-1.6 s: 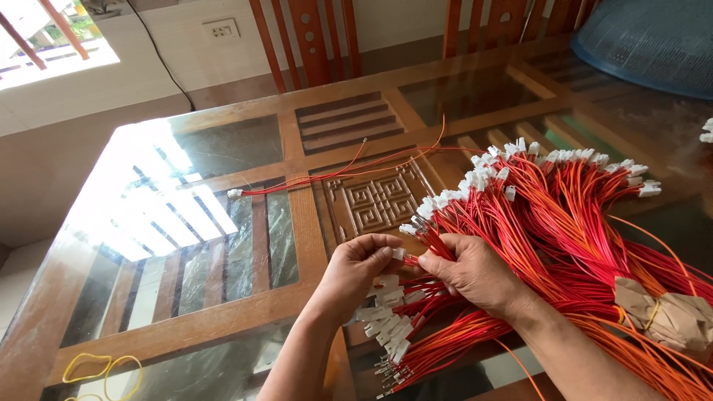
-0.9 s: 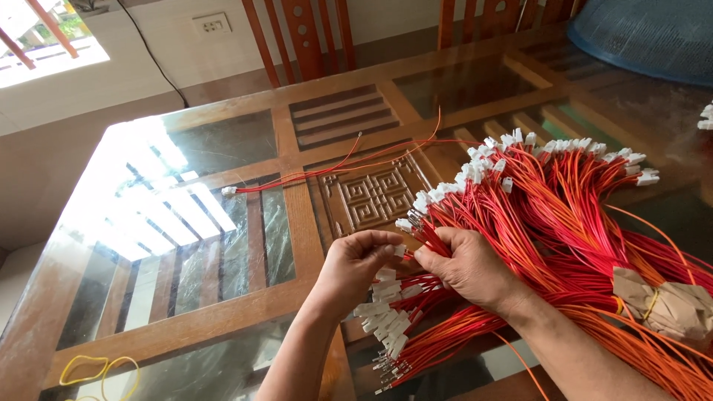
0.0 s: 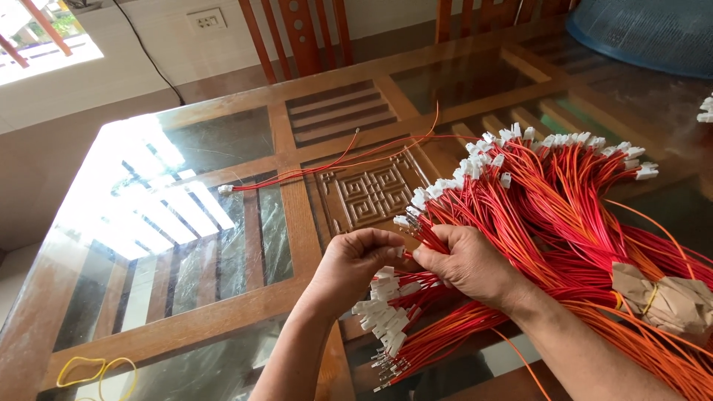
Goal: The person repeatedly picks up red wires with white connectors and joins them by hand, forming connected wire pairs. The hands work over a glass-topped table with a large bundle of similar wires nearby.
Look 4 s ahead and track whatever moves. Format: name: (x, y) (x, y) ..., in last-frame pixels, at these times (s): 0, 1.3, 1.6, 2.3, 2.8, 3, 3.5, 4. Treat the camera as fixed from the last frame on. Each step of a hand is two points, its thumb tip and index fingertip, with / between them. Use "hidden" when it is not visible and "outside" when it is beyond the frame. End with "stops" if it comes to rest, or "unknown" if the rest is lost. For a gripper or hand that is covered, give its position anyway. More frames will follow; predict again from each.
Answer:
white plastic connector: (398, 253) (398, 249) (396, 247) (402, 251) (392, 239) hidden hidden hidden
left hand: (400, 254)/(406, 241) (405, 248)/(406, 237) (401, 248)/(407, 232) (406, 255)/(414, 238) (393, 241)/(397, 229) (386, 246)/(381, 239) (457, 311)/(420, 289) (442, 312)/(419, 290)
right hand: (412, 256)/(426, 266) (404, 250)/(413, 261) (410, 252)/(418, 259) (412, 253)/(421, 262) (408, 263)/(403, 263) (410, 264)/(412, 242) (427, 225)/(436, 235) (462, 191)/(469, 203)

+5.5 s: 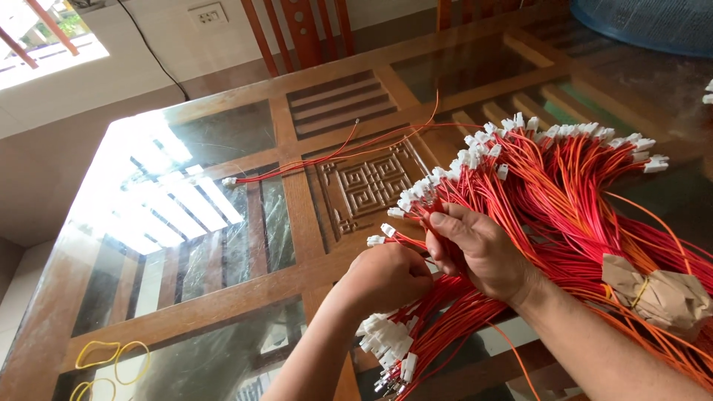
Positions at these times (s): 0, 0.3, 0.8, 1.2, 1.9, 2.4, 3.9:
white plastic connector: hidden hidden hidden hidden (381, 240) (386, 241) (400, 242)
left hand: (430, 285)/(428, 286) (448, 256)/(446, 271) (406, 247)/(413, 245) (392, 234)/(402, 230) (382, 237)/(395, 236) (387, 238)/(395, 233) (402, 240)/(405, 231)
right hand: (433, 216)/(430, 232) (458, 216)/(442, 225) (431, 228)/(439, 248) (413, 240)/(415, 254) (423, 226)/(426, 251) (421, 238)/(439, 262) (412, 245)/(423, 255)

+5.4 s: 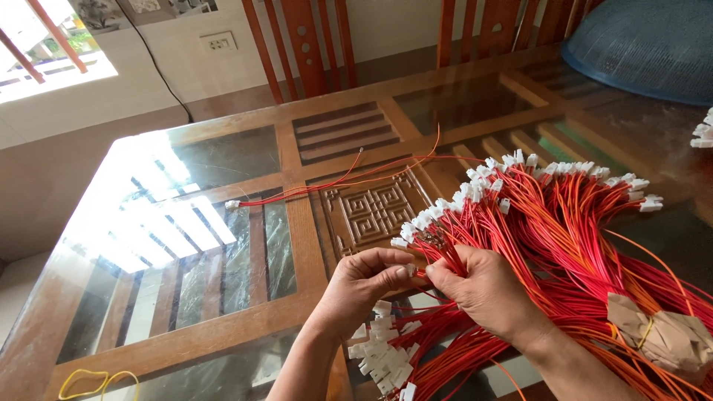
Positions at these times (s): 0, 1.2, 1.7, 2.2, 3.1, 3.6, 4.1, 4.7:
white plastic connector: (410, 271) (408, 267) (417, 275) (393, 255) (390, 246) (391, 254) (381, 264) hidden
left hand: (407, 271)/(414, 262) (405, 268)/(413, 259) (419, 279)/(420, 269) (392, 259)/(395, 243) (394, 256)/(398, 264) (393, 273)/(386, 265) (382, 310)/(391, 299) (389, 258)/(395, 271)
right hand: (429, 269)/(445, 287) (428, 266)/(435, 282) (426, 271)/(442, 289) (430, 261)/(427, 258) (417, 272)/(416, 269) (414, 267)/(416, 275) (415, 266)/(419, 277) (422, 269)/(419, 278)

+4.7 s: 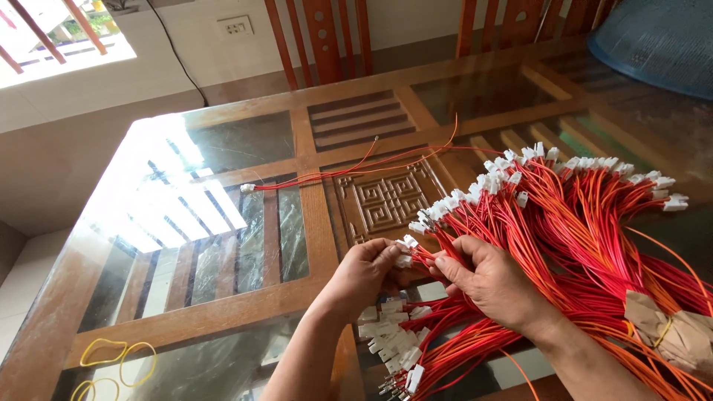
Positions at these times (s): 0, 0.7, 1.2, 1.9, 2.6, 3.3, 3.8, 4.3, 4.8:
left hand: (402, 246)/(408, 260) (398, 244)/(412, 259) (398, 244)/(414, 259) (400, 244)/(416, 259) (410, 258)/(416, 255) (421, 266)/(424, 259) (406, 264)/(400, 251) (404, 302)/(416, 301) (400, 263)/(409, 264)
right hand: (436, 258)/(432, 268) (446, 269)/(453, 280) (445, 269)/(452, 279) (441, 262)/(462, 280) (443, 265)/(456, 282) (428, 267)/(434, 282) (426, 271)/(438, 278) (432, 258)/(429, 272) (437, 260)/(429, 267)

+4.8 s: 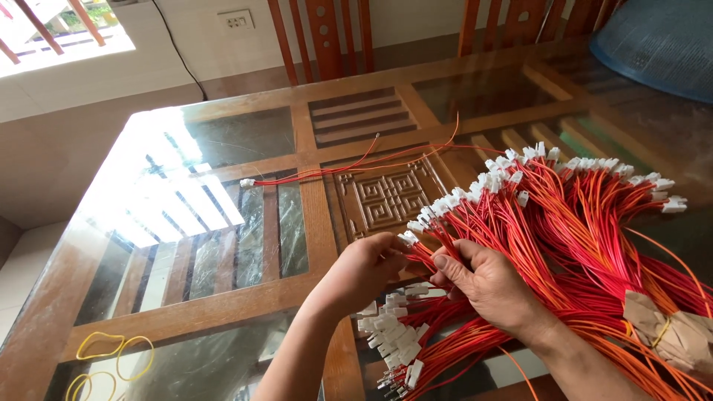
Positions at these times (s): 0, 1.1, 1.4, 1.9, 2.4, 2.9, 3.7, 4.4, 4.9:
white plastic connector: hidden (408, 258) (411, 258) (405, 250) (410, 252) (413, 250) (416, 251) (420, 249) (422, 251)
left hand: (401, 260)/(410, 261) (409, 249)/(411, 252) (412, 247)/(411, 253) (402, 252)/(410, 239) (405, 251)/(415, 241) (407, 247)/(412, 241) (413, 248)/(418, 241) (417, 249)/(423, 239) (419, 249)/(426, 240)
right hand: (438, 257)/(430, 264) (438, 260)/(439, 270) (437, 261)/(434, 264) (447, 260)/(452, 270) (446, 262)/(450, 273) (447, 262)/(453, 275) stops

